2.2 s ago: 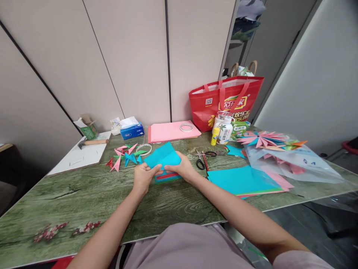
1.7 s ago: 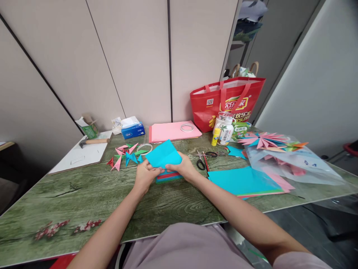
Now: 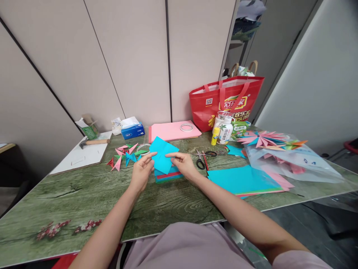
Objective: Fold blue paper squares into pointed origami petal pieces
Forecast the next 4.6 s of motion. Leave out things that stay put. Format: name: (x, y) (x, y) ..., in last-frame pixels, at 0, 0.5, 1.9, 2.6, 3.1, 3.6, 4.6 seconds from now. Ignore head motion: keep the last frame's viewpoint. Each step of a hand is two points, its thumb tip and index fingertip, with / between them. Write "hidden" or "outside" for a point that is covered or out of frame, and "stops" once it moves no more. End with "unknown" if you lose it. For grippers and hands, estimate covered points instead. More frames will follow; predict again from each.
left hand: (157, 161)/(157, 153) (156, 162)/(156, 153) (163, 167)/(163, 158) (163, 167)/(163, 157) (163, 168)/(162, 157) (160, 165)/(159, 155) unknown
right hand: (171, 160)/(166, 158) (164, 172)/(162, 165) (167, 161)/(171, 161) (167, 161)/(169, 161) (165, 167)/(169, 160) (171, 160)/(173, 152) (167, 163)/(163, 161)

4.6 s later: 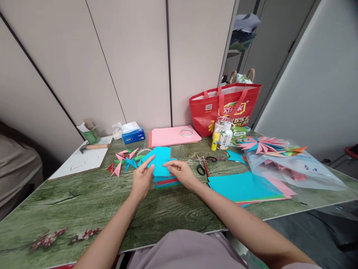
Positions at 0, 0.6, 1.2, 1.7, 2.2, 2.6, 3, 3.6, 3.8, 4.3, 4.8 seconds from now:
blue origami paper square: (159, 161) (163, 159) stops

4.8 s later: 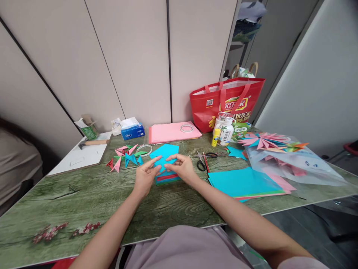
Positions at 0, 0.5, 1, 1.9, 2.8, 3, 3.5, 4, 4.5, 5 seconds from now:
blue origami paper square: (164, 155) (164, 156) (164, 155) (165, 154) (164, 154) (164, 154) (163, 154) (162, 156) (164, 160) (168, 167)
left hand: (162, 167)/(161, 157) (163, 167)/(161, 157) (165, 170)/(161, 156) (165, 168)/(163, 158) (167, 171)/(167, 164) (167, 171)/(166, 163) (166, 171)/(165, 162) (164, 171)/(163, 159) (163, 173)/(164, 169) (161, 169)/(163, 161)
right hand: (165, 166)/(168, 162) (165, 167)/(168, 162) (166, 166)/(168, 161) (167, 164)/(169, 159) (166, 167)/(169, 162) (166, 167)/(169, 162) (168, 167)/(170, 157) (172, 161)/(172, 149) (171, 157)/(173, 148) (172, 159)/(171, 159)

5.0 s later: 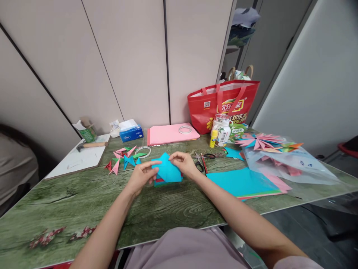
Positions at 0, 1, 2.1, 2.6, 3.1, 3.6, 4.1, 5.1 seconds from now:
blue origami paper square: (167, 169) (159, 164) (158, 162) (159, 160) (155, 160) stops
left hand: (160, 171)/(162, 163) (154, 165)/(156, 157) (157, 167)/(156, 156) (159, 168)/(156, 154) (155, 165)/(151, 158) (153, 164)/(150, 159) (154, 161)/(152, 156) (154, 162)/(151, 159)
right hand: (171, 161)/(170, 160) (170, 172)/(161, 167) (163, 176)/(162, 170) (165, 165)/(167, 165) (163, 163)/(166, 165) (158, 161)/(162, 161) (159, 158)/(159, 157) (159, 160)/(161, 157)

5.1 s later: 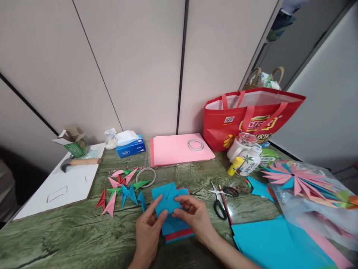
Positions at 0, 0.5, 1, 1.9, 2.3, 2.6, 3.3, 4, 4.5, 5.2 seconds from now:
blue origami paper square: (166, 202) (168, 202) (169, 206) (175, 205) (177, 208) (177, 210) (178, 213) (182, 222) (176, 208) (179, 209)
left hand: (167, 211)/(161, 197) (171, 215)/(165, 199) (170, 218)/(161, 199) (173, 219)/(169, 201) (180, 225)/(171, 201) (177, 222)/(169, 199) (178, 223)/(173, 208) (180, 231)/(183, 213) (173, 217)/(171, 197) (176, 220)/(172, 200)
right hand: (175, 212)/(176, 202) (174, 213)/(175, 207) (173, 217)/(175, 209) (186, 215)/(182, 210) (190, 215)/(182, 204) (189, 215)/(180, 205) (185, 213)/(181, 204) (187, 222)/(184, 209) (187, 230)/(178, 230) (187, 237)/(178, 232)

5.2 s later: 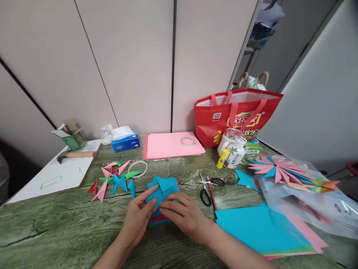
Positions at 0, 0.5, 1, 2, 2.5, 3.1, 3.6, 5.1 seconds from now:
left hand: (158, 200)/(158, 186) (162, 204)/(162, 190) (161, 204)/(163, 191) (161, 203)/(162, 193) (162, 204)/(163, 196) (166, 208)/(165, 198) (164, 208)/(166, 195) (168, 211)/(169, 203)
right hand: (168, 217)/(160, 213) (170, 205)/(169, 205) (172, 204)/(172, 196) (168, 205)/(170, 199) (169, 204)/(170, 198) (169, 206)/(169, 200) (170, 204)/(171, 198) (169, 209)/(169, 203)

